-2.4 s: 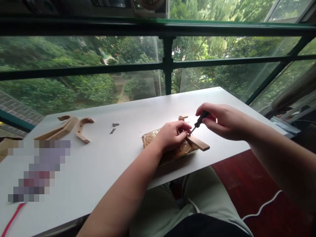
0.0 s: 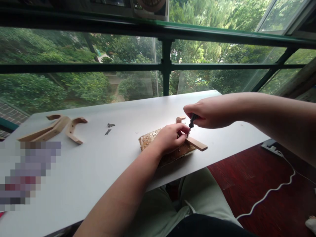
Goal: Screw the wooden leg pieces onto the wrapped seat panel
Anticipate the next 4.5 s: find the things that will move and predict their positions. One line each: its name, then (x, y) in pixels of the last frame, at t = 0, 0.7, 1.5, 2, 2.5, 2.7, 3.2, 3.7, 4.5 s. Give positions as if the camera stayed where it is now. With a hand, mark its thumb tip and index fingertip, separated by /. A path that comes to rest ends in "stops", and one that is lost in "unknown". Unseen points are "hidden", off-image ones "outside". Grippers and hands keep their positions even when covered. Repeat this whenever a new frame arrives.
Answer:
right hand: (196, 122)/(195, 120) (194, 119)/(196, 117) (198, 121)/(197, 118) (192, 119)/(203, 119) (199, 118)/(198, 118) unknown

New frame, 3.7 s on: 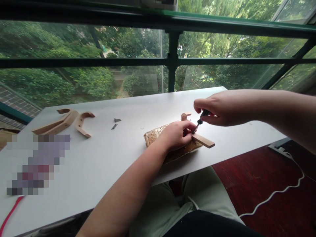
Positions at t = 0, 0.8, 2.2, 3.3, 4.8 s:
right hand: (204, 118)/(202, 115) (209, 117)/(203, 115) (211, 118)/(205, 117) (210, 115)/(207, 115) (207, 119)/(205, 115)

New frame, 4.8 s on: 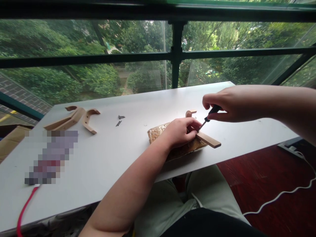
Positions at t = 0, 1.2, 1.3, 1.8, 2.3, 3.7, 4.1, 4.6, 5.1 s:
black-handled screwdriver: (208, 117) (207, 116) (207, 116) (207, 116) (204, 117) (202, 116) (207, 117) stops
right hand: (213, 116)/(211, 111) (212, 113)/(215, 114) (210, 112)/(215, 113) (205, 111)/(215, 112) (211, 115)/(206, 112) (208, 116)/(204, 112) (218, 117)/(210, 113) (213, 119)/(211, 116) (210, 119)/(219, 115)

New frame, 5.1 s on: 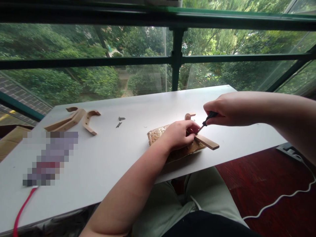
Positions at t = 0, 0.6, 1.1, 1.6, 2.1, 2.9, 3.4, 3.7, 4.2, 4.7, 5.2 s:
left hand: (193, 136)/(200, 132) (194, 136)/(199, 131) (194, 135)/(199, 132) (193, 136)/(199, 132) (192, 136)/(200, 131) (193, 137)/(199, 131) (195, 137)/(199, 131) (201, 145)/(200, 130) (203, 141)/(196, 135) (201, 141)/(196, 134) (205, 142)/(198, 134)
right hand: (209, 122)/(217, 118) (209, 119)/(210, 114) (208, 116)/(202, 115) (201, 116)/(202, 114) (208, 117)/(203, 108) (200, 117)/(203, 110) (207, 115)/(204, 109) (206, 117)/(206, 112) (199, 115)/(199, 113) (201, 112)/(202, 114) (203, 111)/(204, 115)

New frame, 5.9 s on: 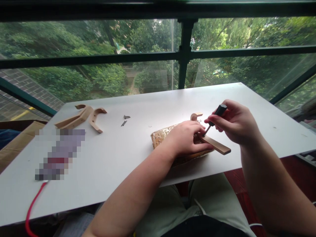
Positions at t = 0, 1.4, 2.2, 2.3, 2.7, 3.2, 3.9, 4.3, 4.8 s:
right hand: (210, 118)/(216, 118) (219, 122)/(220, 119) (226, 119)/(218, 106) (226, 119)/(218, 107) (218, 126)/(219, 106) (218, 123)/(225, 110) (222, 117)/(224, 101) (219, 120)/(220, 102) (213, 125)/(222, 111)

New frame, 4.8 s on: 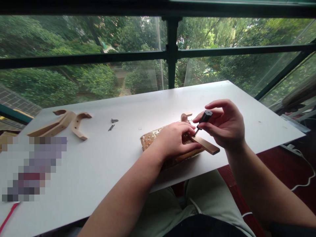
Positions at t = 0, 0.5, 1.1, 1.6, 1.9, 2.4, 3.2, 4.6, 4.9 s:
black-handled screwdriver: (201, 122) (203, 120) (205, 122) (204, 122) (203, 122) (204, 123) (207, 120) (215, 142) (214, 145)
left hand: (202, 147)/(196, 137) (201, 147)/(196, 137) (202, 148)/(197, 137) (202, 148)/(196, 136) (202, 148)/(196, 135) (201, 148)/(197, 134) (202, 147)/(198, 135) (213, 183)/(206, 162) (211, 181)/(206, 164)
right hand: (200, 125)/(208, 110) (211, 115)/(211, 100) (206, 121)/(215, 102) (206, 121)/(210, 108) (208, 120)/(217, 102) (205, 122)/(216, 107) (210, 114)/(220, 104) (225, 137)/(218, 135) (225, 139)/(215, 141)

